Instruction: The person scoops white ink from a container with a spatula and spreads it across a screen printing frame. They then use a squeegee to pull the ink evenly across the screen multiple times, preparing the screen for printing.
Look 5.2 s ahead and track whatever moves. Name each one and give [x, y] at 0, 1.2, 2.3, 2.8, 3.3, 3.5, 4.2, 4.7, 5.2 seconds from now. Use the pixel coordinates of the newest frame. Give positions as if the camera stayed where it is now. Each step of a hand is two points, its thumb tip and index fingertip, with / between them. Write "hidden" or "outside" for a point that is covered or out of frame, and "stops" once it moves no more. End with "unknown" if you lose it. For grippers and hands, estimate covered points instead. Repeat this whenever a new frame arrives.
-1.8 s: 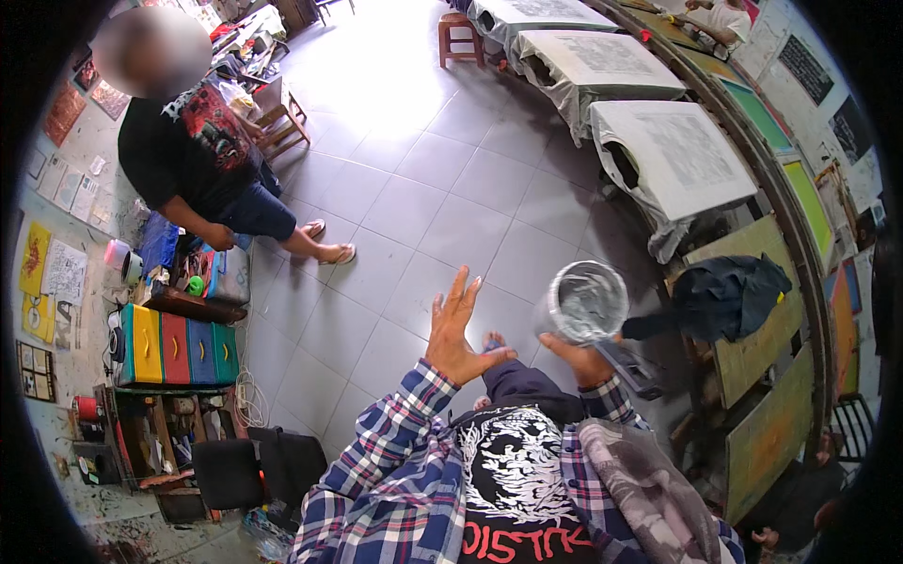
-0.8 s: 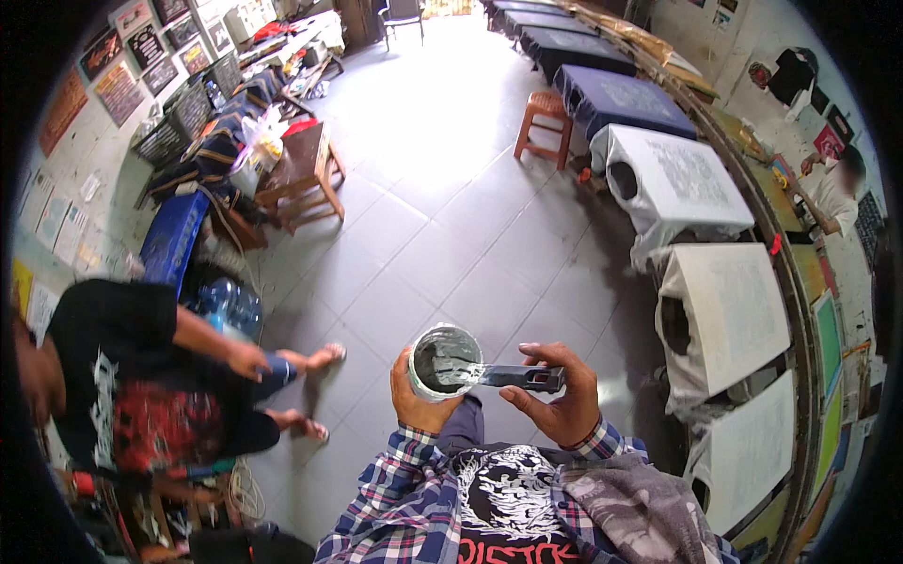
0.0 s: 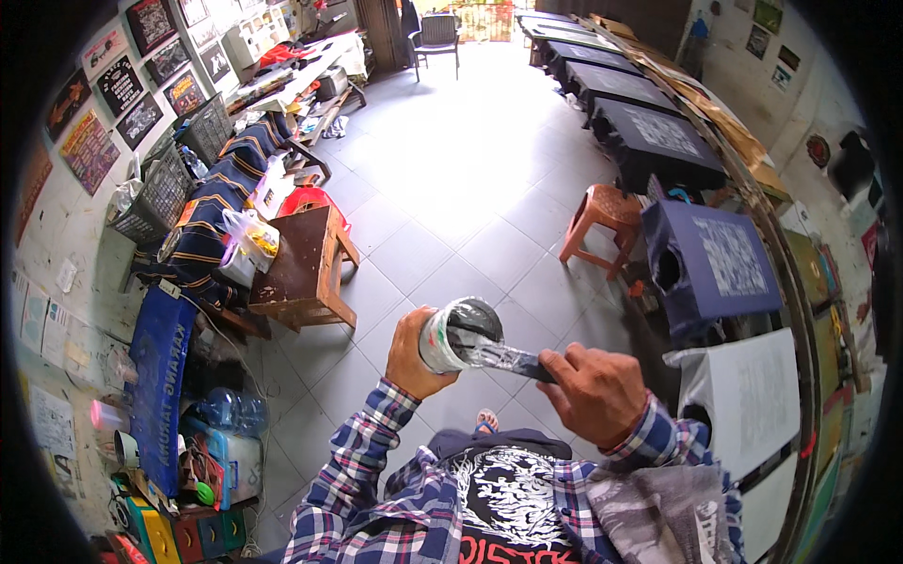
white plastic ink container: [460, 336] [444, 60] [454, 17] [452, 7] outside outside outside outside outside
black-handled metal spatula: [501, 358] [461, 21] outside outside outside outside outside outside outside
left hand: [456, 364]/[431, 310] [451, 68]/[434, 50] [447, 21]/[455, 11] [452, 9]/[447, 1] [463, 2]/outside outside outside outside outside
right hand: [544, 389]/[547, 359] [473, 21]/[470, 21] outside outside outside outside outside outside outside

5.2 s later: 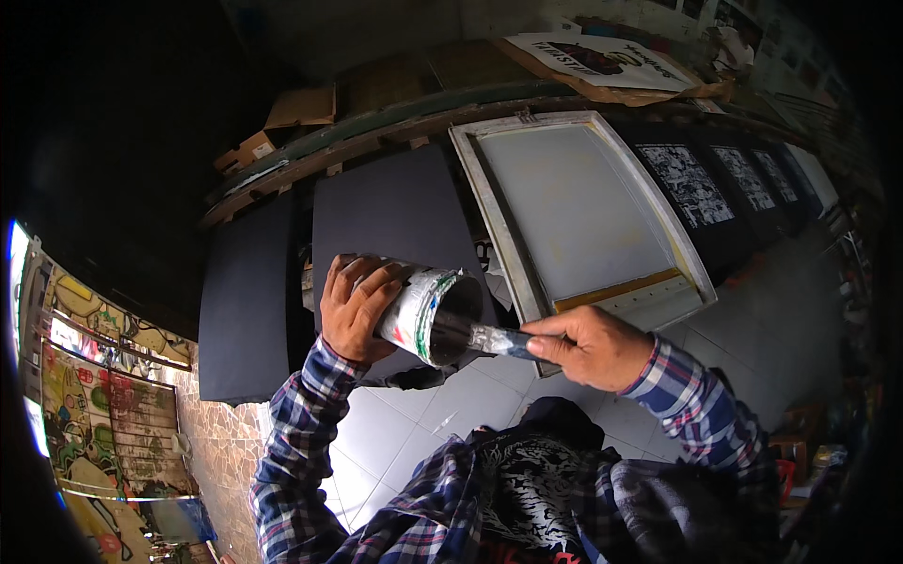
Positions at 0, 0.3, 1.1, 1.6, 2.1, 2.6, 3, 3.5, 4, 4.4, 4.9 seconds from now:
white plastic ink container: [419, 310] [466, 275] [583, 110] [540, 114] [556, 119] [584, 110] [590, 120] [625, 127] [642, 126] [645, 116] [657, 114]
black-handled metal spatula: [490, 340] [546, 325] [677, 124] [585, 115] [604, 119] [631, 130] [634, 134] [678, 99] [748, 92] [752, 89] [738, 111]
left hand: [409, 319]/[399, 280] [458, 285]/[446, 243] [588, 146]/[559, 92] [567, 152]/[511, 99] [589, 154]/[525, 106] [613, 148]/[555, 93] [612, 160]/[563, 100] [633, 159]/[600, 96] [649, 148]/[622, 98] [642, 100]/[610, 84] [643, 120]/[642, 76]
right hand: [527, 348]/[521, 339] [583, 326]/[557, 334] [714, 143]/[703, 152] [612, 124]/[607, 125] [645, 141]/[637, 132] [658, 156]/[652, 144] [660, 160]/[651, 149] [709, 118]/[703, 116] [781, 123]/[768, 100] [779, 121]/[761, 100] [758, 125]/[739, 121]

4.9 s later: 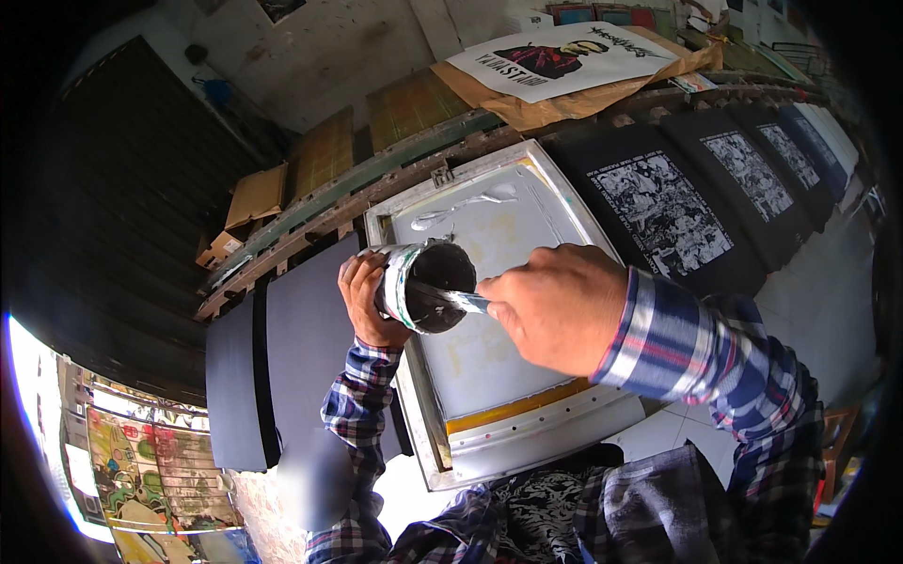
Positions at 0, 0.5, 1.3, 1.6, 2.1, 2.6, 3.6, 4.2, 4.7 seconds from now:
white plastic ink container: [425, 285] [404, 282] [392, 291] [396, 301] [389, 278] [406, 299] [426, 296] [396, 272] [371, 315]
black-handled metal spatula: [466, 300] [470, 315] [451, 301] [443, 294] [435, 289] [460, 270] [486, 338] [518, 245] [533, 196]
left hand: [419, 289]/[381, 269] [407, 286]/[363, 275] [395, 291]/[346, 254] [378, 294]/[348, 272] [393, 285]/[352, 251] [407, 319]/[374, 265] [421, 310]/[399, 279] [413, 299]/[362, 261] [399, 338]/[330, 314]
right hand: [502, 310]/[493, 294] [505, 317]/[487, 323] [460, 300]/[464, 281] [489, 301]/[476, 287] [477, 312]/[477, 296] [492, 300]/[515, 292] [517, 331]/[497, 357] [588, 270]/[572, 291] [561, 217]/[560, 204]

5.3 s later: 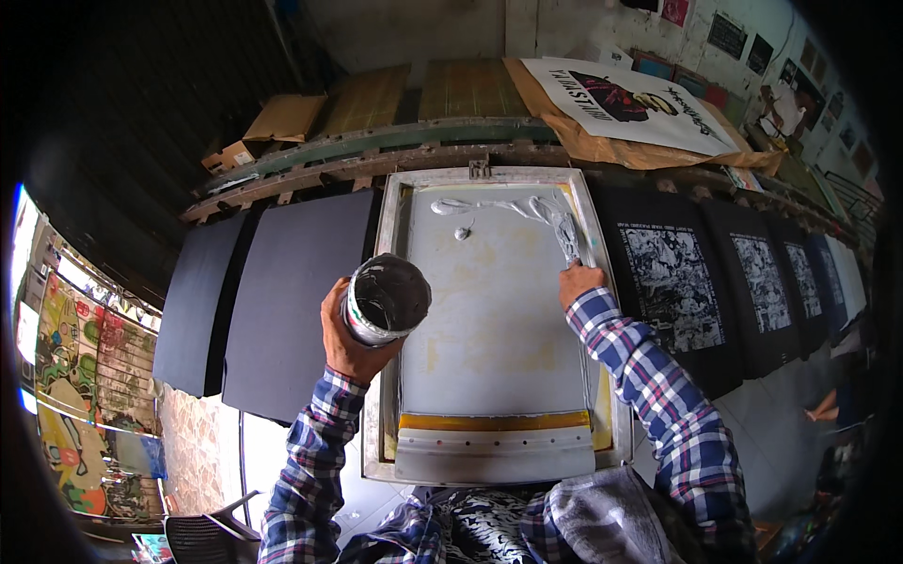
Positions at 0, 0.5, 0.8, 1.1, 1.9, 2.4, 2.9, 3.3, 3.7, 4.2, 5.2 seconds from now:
white plastic ink container: [384, 300] [353, 331] [319, 343] [301, 347] [319, 341] [359, 346] [351, 358] [357, 359] [331, 356] [287, 360] [300, 356]
black-handled metal spatula: [566, 240] [533, 229] [487, 230] [441, 232] [524, 245] [557, 265] [563, 279] [570, 301] [582, 296] [464, 266] [462, 296]
left hand: [402, 328]/[343, 283] [376, 358]/[312, 315] [347, 366]/[280, 329] [325, 372]/[261, 333] [338, 369]/[282, 320] [367, 377]/[322, 320] [360, 388]/[323, 333] [364, 391]/[329, 336] [344, 388]/[294, 331] [311, 389]/[251, 342] [318, 387]/[263, 335]
right hand: [571, 276]/[577, 268] [536, 262]/[542, 259] [490, 266]/[498, 258] [445, 266]/[455, 257] [544, 278]/[549, 261] [573, 307]/[582, 294] [568, 325]/[577, 305] [580, 352]/[588, 328] [618, 321]/[616, 306] [484, 294]/[486, 280] [483, 358]/[497, 340]

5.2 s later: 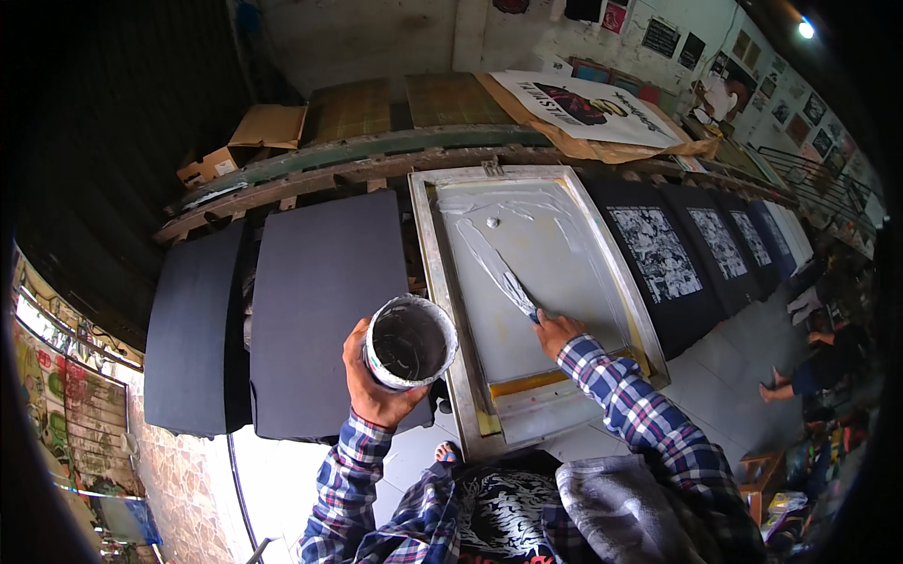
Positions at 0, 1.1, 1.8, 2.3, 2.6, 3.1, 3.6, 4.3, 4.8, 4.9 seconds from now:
white plastic ink container: [409, 343] [731, 393] [780, 432] [817, 404] [826, 388] [834, 381] [835, 411] [836, 443] [832, 455] [831, 456]
black-handled metal spatula: [505, 278] [634, 400] [680, 473] [743, 473] [765, 446] [788, 439] [793, 468] [810, 486] stops
left hand: [426, 374]/[365, 326] [720, 416]/[739, 366] [769, 448]/[781, 416] [810, 411]/[817, 393] [826, 395]/[828, 378] [831, 385]/[836, 370] [801, 381]/[799, 374] [810, 380]/[809, 375] [808, 404]/[806, 399] [809, 411]/[806, 407]
right hand: [536, 328]/[541, 312] [806, 426]/[810, 387] [778, 434]/[785, 428] [814, 400]/[819, 405] [819, 390]/[823, 391] [832, 378]/[832, 381] [834, 403]/[834, 413] [835, 436]/[835, 446] [831, 448]/[829, 460] [829, 450]/[829, 461]

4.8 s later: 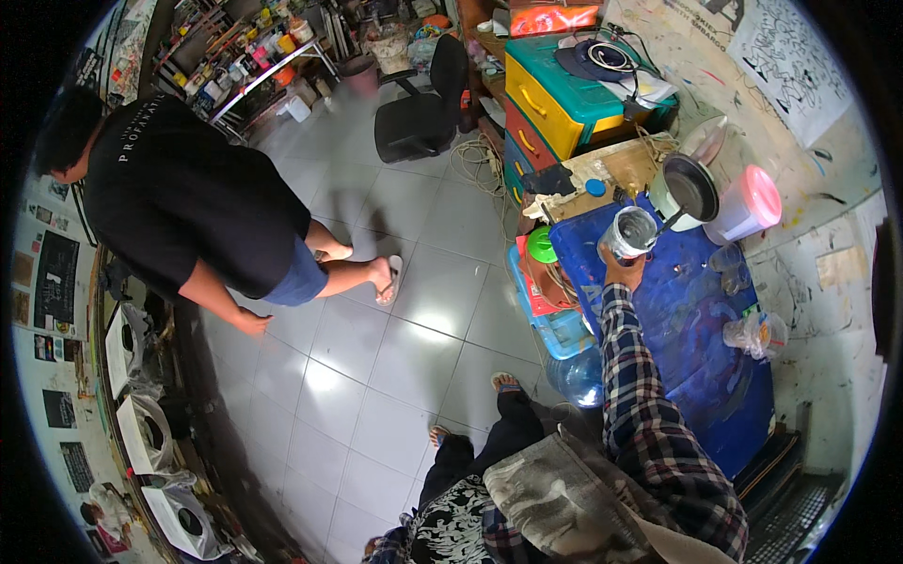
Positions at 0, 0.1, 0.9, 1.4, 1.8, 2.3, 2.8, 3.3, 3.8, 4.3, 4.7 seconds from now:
white plastic ink container: [631, 234] [630, 236] [598, 217] [575, 204] [495, 301] [409, 294] [406, 305] [413, 276] [455, 201] [474, 176] [309, 127]
black-handled metal spatula: [662, 228] [657, 223] [550, 248] [487, 264] [487, 264] [487, 264] [501, 271] [472, 214] [468, 115] [515, 147] [329, 94]
left hand: [399, 517]/[383, 510] [418, 515]/[403, 510] [454, 553]/[443, 553] [440, 558]/[421, 557] [432, 435]/[389, 401] [420, 306]/[403, 290] [423, 316]/[415, 295] [420, 286]/[402, 271] [442, 191]/[453, 187] [475, 202]/[453, 162] [328, 132]/[297, 126]
right hand: [601, 247]/[641, 247] [601, 255]/[643, 249] [591, 342]/[621, 311] [570, 228]/[600, 190] [472, 324]/[503, 285] [471, 294]/[482, 273] [514, 300]/[522, 293] [497, 244]/[498, 249] [514, 151]/[520, 142] [530, 131]/[573, 88] [351, 155]/[380, 115]

